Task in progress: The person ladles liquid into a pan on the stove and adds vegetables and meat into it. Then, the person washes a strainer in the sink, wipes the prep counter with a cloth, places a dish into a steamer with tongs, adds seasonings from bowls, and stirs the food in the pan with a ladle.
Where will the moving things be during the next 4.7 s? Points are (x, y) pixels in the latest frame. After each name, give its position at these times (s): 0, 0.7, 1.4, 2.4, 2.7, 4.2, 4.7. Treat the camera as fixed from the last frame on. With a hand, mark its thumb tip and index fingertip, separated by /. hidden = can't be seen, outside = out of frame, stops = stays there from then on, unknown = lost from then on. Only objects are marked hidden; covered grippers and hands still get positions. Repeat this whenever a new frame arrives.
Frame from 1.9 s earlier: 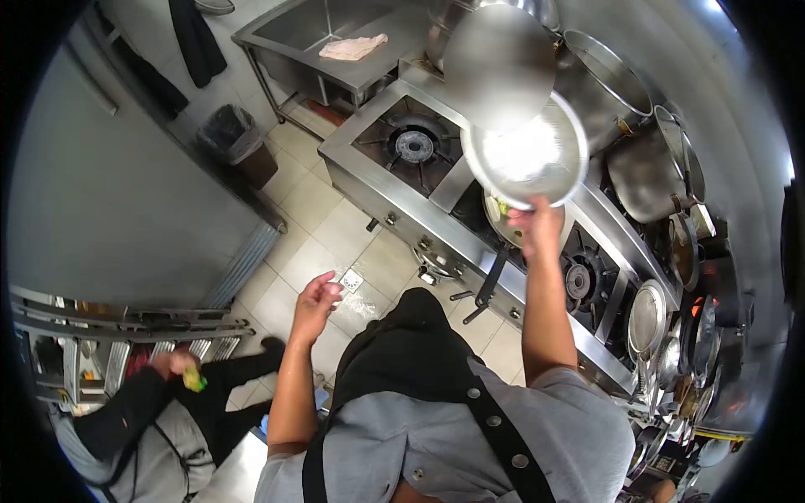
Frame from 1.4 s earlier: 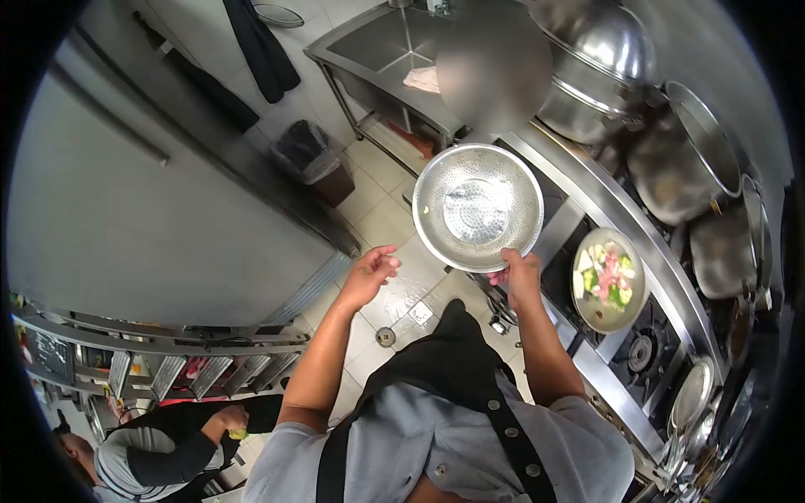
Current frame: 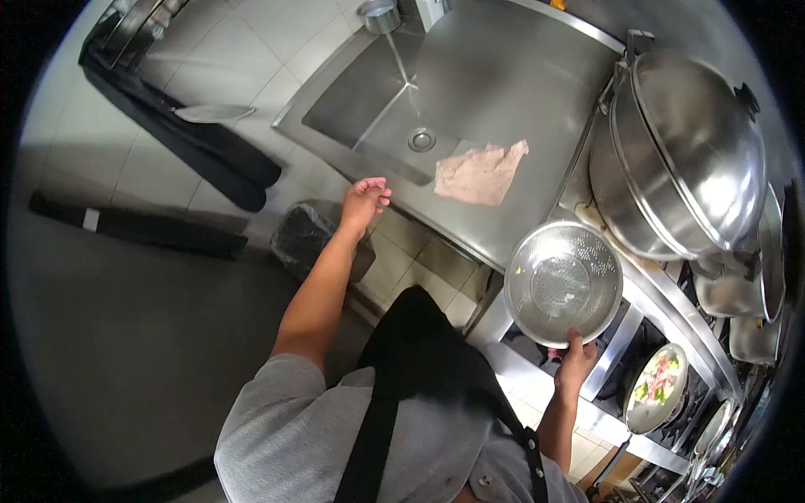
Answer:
perforated steel strainer bowl: (563, 284) (476, 131) (450, 79) (428, 81) (445, 102) (555, 151) (558, 420)
left hand: (380, 185)/(385, 182) (449, 42)/(448, 41) (422, 82)/(423, 84) (403, 77)/(409, 76) (441, 34)/(441, 38) (395, 120)/(392, 108) (467, 204)/(481, 188)
right hand: (575, 330)/(570, 328) (488, 155)/(495, 158) (455, 94)/(463, 97) (456, 84)/(471, 70) (480, 114)/(486, 93) (561, 206)/(553, 208) (540, 453)/(530, 449)

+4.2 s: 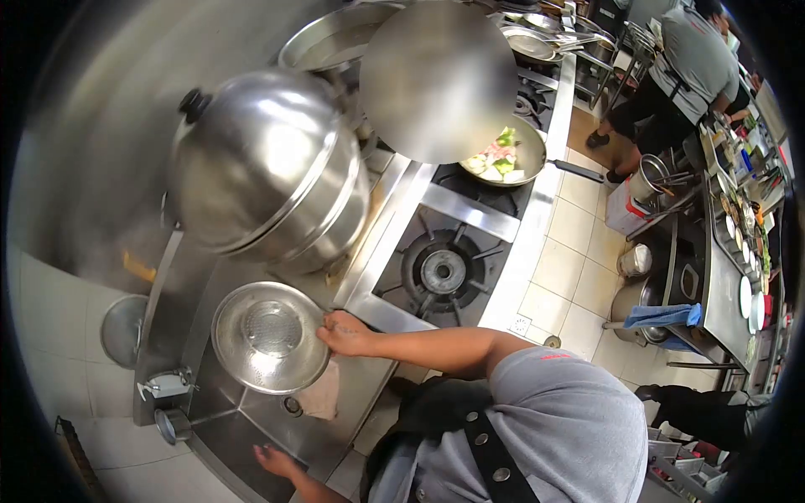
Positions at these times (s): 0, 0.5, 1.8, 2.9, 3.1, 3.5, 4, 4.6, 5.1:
perforated steel strainer bowl: (270, 337) (535, 269) (664, 361) hidden hidden hidden hidden hidden hidden
green cloth: hidden hidden (750, 348) (750, 348) (750, 348) (750, 348) (750, 348) (739, 305) (725, 273)
left hand: (265, 447)/(254, 446) (328, 417)/(312, 406) (659, 276)/(655, 270) (681, 323)/(678, 316) (693, 322)/(691, 316) (673, 321)/(670, 312) (667, 310)/(660, 301) (592, 317)/(589, 311) (609, 246)/(606, 247)
right hand: (319, 331)/(323, 335) (571, 275)/(569, 284) (658, 376)/(649, 377) (724, 354)/(721, 351) (726, 349)/(722, 347) (718, 354)/(715, 355) (754, 342)/(754, 343) (750, 299)/(750, 300) (726, 266)/(729, 263)

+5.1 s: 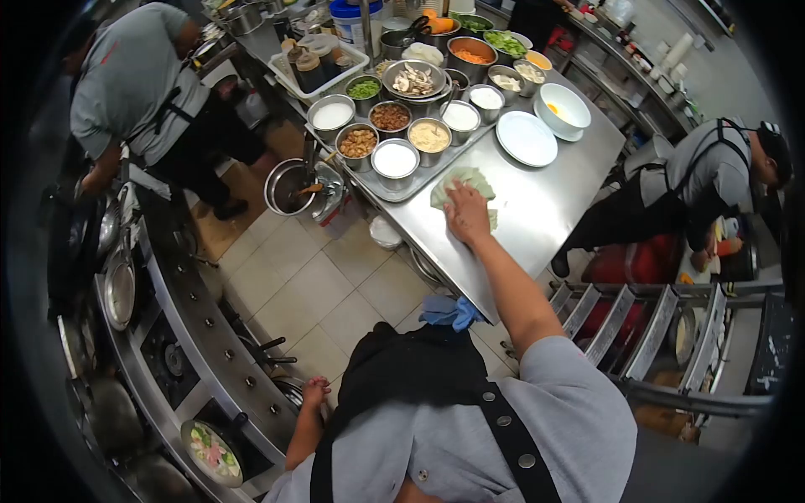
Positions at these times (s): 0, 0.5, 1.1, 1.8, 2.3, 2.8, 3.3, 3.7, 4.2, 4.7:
green cloth: (462, 194) (494, 196) (513, 239) (504, 219) (504, 219) (504, 219) (504, 219) (504, 219) (504, 219) hidden
left hand: (324, 380)/(325, 380) (322, 383)/(323, 384) (358, 396)/(358, 398) (414, 342)/(413, 344) (432, 328)/(429, 330) (439, 337)/(435, 338) (447, 355)/(443, 352) (492, 389)/(494, 380) (493, 391)/(495, 385) (471, 397)/(471, 396)
right hand: (449, 205)/(451, 188) (475, 202)/(486, 187) (525, 246)/(526, 234) (567, 391)/(568, 391) unknown

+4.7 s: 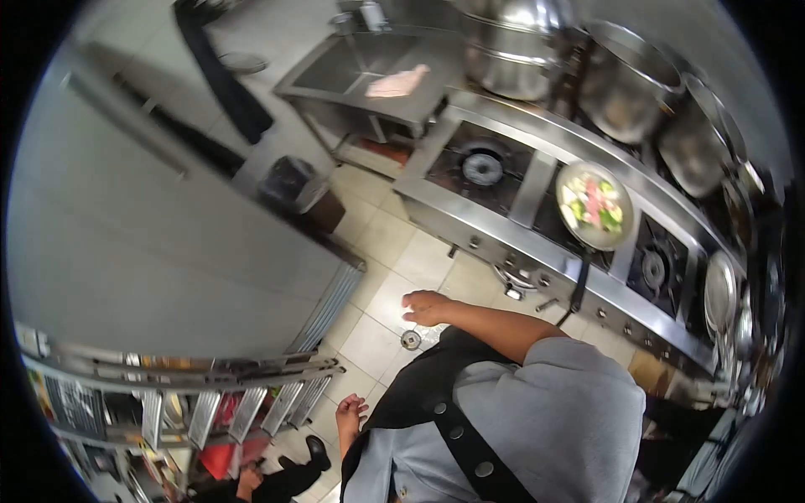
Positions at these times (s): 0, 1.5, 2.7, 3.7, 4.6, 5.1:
red utility lighter: hidden hidden hidden (607, 286) (595, 262) (605, 285)
left hand: (357, 399)/(357, 397) (510, 262)/(510, 266) (518, 297)/(511, 296) (539, 278)/(543, 281) (541, 279)/(546, 288) (540, 292)/(534, 300)
right hand: (407, 318)/(408, 306) (571, 449)/(573, 450) unknown

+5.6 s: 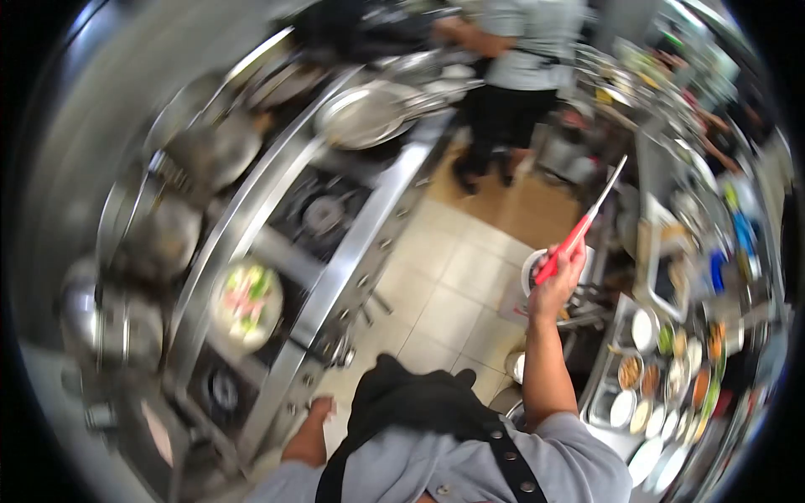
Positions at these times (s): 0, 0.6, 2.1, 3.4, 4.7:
red utility lighter: (575, 235) (781, 279) hidden hidden hidden
left hand: (332, 395)/(335, 399) (377, 368)/(378, 367) (392, 419)/(397, 411) (240, 451)/(240, 444) (310, 434)/(308, 432)

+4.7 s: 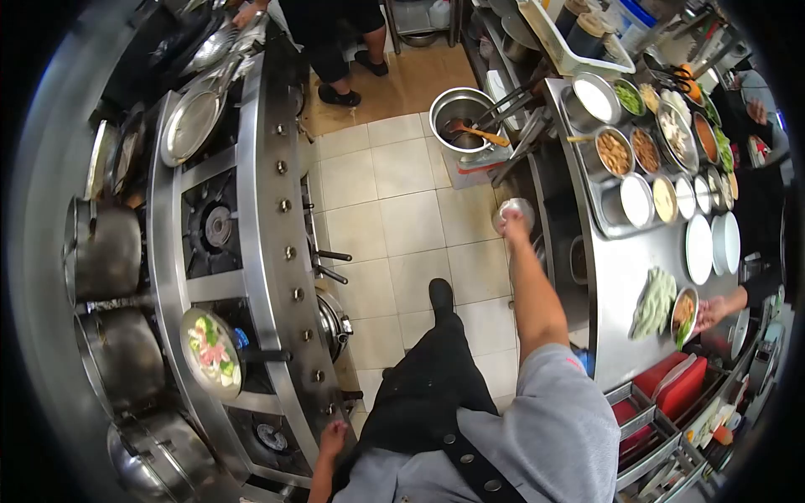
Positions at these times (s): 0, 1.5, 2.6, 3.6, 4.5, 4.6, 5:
metal tongs: hidden (202, 367) (159, 499) (177, 462) (688, 380) (689, 371) (689, 364)
domed steel steamer lid: (128, 463) (128, 463) (138, 500) (136, 456) hidden hidden hidden
left hand: (345, 425)/(344, 424) (133, 499)/(131, 497) unknown
right hand: (504, 211)/(501, 214) (243, 411)/(263, 387) (150, 494)/(143, 490) (241, 502)/(243, 477) (686, 398)/(678, 409) (690, 387)/(684, 400) (691, 381)/(686, 393)

